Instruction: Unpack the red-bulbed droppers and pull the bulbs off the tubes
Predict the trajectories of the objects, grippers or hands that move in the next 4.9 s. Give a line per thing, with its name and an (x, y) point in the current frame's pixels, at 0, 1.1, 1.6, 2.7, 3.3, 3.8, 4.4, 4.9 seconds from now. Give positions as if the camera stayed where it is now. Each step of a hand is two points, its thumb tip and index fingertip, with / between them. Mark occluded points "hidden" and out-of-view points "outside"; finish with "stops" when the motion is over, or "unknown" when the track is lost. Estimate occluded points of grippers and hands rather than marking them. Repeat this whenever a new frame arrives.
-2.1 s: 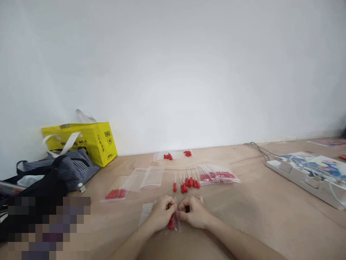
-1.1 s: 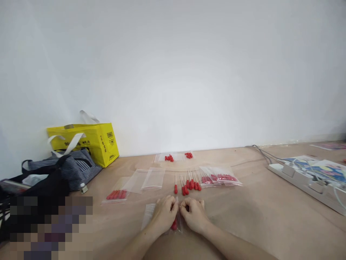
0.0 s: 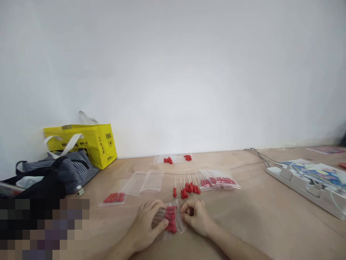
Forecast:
bunch of red-bulbed droppers: (169, 209) (171, 212) (176, 215) (187, 175) (178, 189) stops
bunch of red-bulbed droppers: (169, 223) (170, 219) (171, 217) (163, 214) (163, 214) (164, 214) (168, 219) (179, 217)
left hand: (166, 220)/(167, 213) (162, 220)/(165, 211) (163, 218)/(166, 211) (153, 221)/(158, 210) (153, 221)/(158, 211) (154, 221)/(158, 212) (160, 221)/(164, 211) (160, 221)/(165, 212)

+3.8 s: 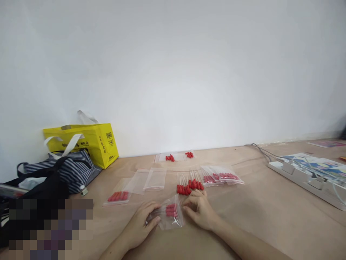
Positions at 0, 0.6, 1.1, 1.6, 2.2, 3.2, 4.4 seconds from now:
clear zip bag: (168, 214) (170, 218) (172, 218) (171, 221) (173, 223) (172, 220) hidden
bunch of red-bulbed droppers: (168, 210) (173, 215) (183, 213) (196, 206) (186, 190) (173, 186) (179, 186)
left hand: (159, 217)/(163, 208) (164, 217)/(169, 208) (164, 217)/(169, 209) (163, 221)/(168, 209) (180, 194)/(182, 197) (175, 178)/(173, 178) (170, 184)/(170, 186)
right hand: (186, 206)/(184, 207) (177, 235)/(176, 216) (189, 221)/(184, 214) (201, 209)/(196, 205) (189, 196)/(187, 189) (181, 217)/(187, 222) unknown

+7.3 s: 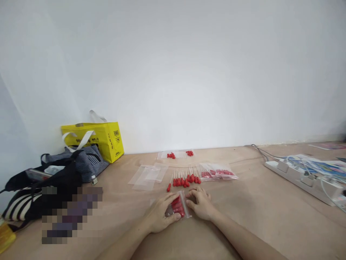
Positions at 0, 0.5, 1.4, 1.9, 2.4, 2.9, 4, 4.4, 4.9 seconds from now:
left hand: (179, 217)/(180, 195) (179, 214)/(181, 196) (179, 199)/(184, 204) (179, 198)/(183, 204) (179, 201)/(179, 207) (167, 219)/(171, 198) (169, 212)/(173, 199) stops
right hand: (188, 202)/(186, 200) (184, 206)/(186, 208) (188, 207)/(181, 207) (186, 203)/(182, 210) (187, 202)/(185, 212) (187, 204)/(186, 210) (178, 212)/(182, 205) (182, 203)/(183, 210) (182, 219)/(180, 212)

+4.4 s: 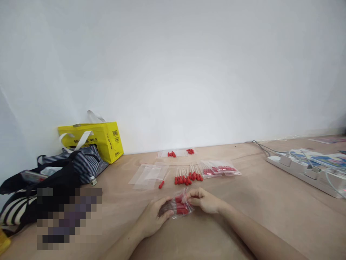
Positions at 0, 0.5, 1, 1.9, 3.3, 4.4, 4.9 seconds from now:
bunch of red-bulbed droppers: (180, 209) (183, 208) (187, 205) (196, 188) (171, 180) (177, 178) (177, 178)
left hand: (171, 213)/(175, 199) (172, 212)/(175, 199) (172, 215)/(176, 200) (171, 216)/(176, 201) (171, 188)/(173, 176) (180, 182)/(182, 175) (176, 206)/(180, 193)
right hand: (185, 202)/(186, 209) (185, 218)/(183, 211) (189, 216)/(185, 208) (196, 191)/(198, 189) (171, 185)/(171, 179) (191, 202)/(191, 206) (186, 205)/(180, 204)

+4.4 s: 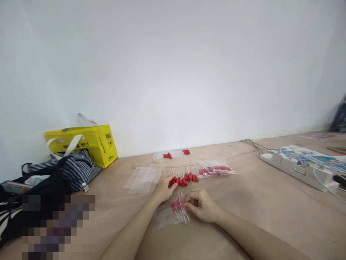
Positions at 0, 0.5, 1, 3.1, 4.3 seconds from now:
bunch of red-bulbed droppers: (175, 206) (175, 205) (178, 207) hidden (162, 184)
left hand: (176, 184)/(178, 177) (172, 210)/(176, 196) (172, 219)/(175, 198) unknown
right hand: (187, 204)/(187, 208) (182, 208)/(176, 207) (182, 212)/(182, 208) (191, 205)/(186, 205) (187, 226)/(180, 201)

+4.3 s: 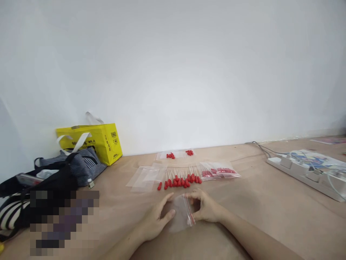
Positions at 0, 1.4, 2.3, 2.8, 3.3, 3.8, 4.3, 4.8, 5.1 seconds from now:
clear zip bag: (178, 213) (133, 189) stops
clear zip bag: (223, 170) (220, 171) (174, 213) (178, 215) (177, 220) stops
left hand: (173, 212)/(174, 196) (151, 188)/(152, 183) (164, 198)/(169, 190) (179, 215)/(182, 196) (184, 201)/(193, 204) (188, 203)/(188, 207) (187, 198)/(191, 205) stops
right hand: (188, 228)/(181, 202) (227, 172)/(224, 174) (192, 201)/(186, 205) (191, 200)/(198, 208) unknown

